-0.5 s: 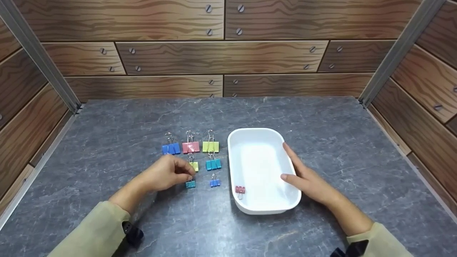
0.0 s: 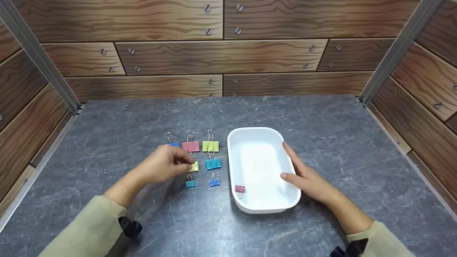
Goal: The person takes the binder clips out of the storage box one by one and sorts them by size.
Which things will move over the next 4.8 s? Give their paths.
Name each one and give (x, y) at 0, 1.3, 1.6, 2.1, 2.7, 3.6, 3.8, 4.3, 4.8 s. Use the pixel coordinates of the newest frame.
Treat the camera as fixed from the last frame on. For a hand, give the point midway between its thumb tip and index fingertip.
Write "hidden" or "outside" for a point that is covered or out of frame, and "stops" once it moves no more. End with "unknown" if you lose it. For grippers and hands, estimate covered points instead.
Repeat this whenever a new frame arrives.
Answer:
small red binder clip: (240, 189) (240, 189) hidden hidden hidden (248, 186) (251, 181) (236, 168) (198, 165)
left hand: (200, 169) (252, 188) (251, 191) (249, 194) (251, 193) (258, 181) (260, 175) (246, 162) (209, 160)

